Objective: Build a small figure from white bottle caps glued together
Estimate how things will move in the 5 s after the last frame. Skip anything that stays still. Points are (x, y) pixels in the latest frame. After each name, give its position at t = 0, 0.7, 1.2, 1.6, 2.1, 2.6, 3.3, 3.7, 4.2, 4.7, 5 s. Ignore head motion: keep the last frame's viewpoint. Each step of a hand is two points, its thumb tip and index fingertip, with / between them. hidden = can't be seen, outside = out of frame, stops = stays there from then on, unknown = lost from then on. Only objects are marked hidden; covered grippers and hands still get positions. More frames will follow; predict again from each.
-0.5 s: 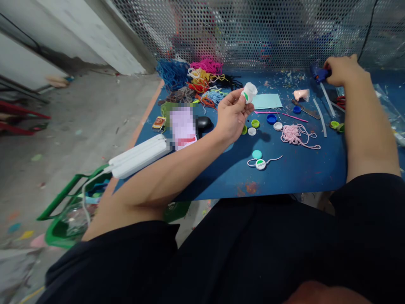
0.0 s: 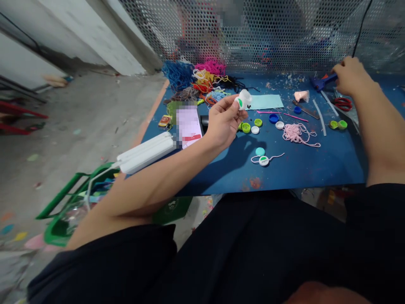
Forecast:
glued white bottle cap figure: (243, 100) (238, 111) (245, 121) (253, 134) (253, 134) (244, 124) (253, 138) (256, 139) stops
white bottle cap with pink yarn: (264, 160) (264, 160) (264, 153) (264, 143) (271, 140) (271, 148) (268, 149) (269, 142) stops
left hand: (241, 99)/(237, 98) (235, 108)/(232, 108) (243, 118)/(243, 121) (255, 130)/(251, 132) (251, 135)/(252, 132) (238, 115)/(234, 115) (247, 132)/(244, 130) (256, 134)/(246, 131) (260, 138)/(250, 133) (258, 138)/(246, 133) (258, 138)/(244, 133)
right hand: (333, 84)/(341, 89) (269, 167)/(272, 153) (262, 157)/(259, 152) (261, 149)/(259, 141) (267, 143)/(264, 138) (266, 159)/(276, 145) (265, 158)/(269, 145) (266, 150)/(269, 138) (264, 155)/(268, 140) (263, 156)/(267, 142) (264, 159)/(267, 140)

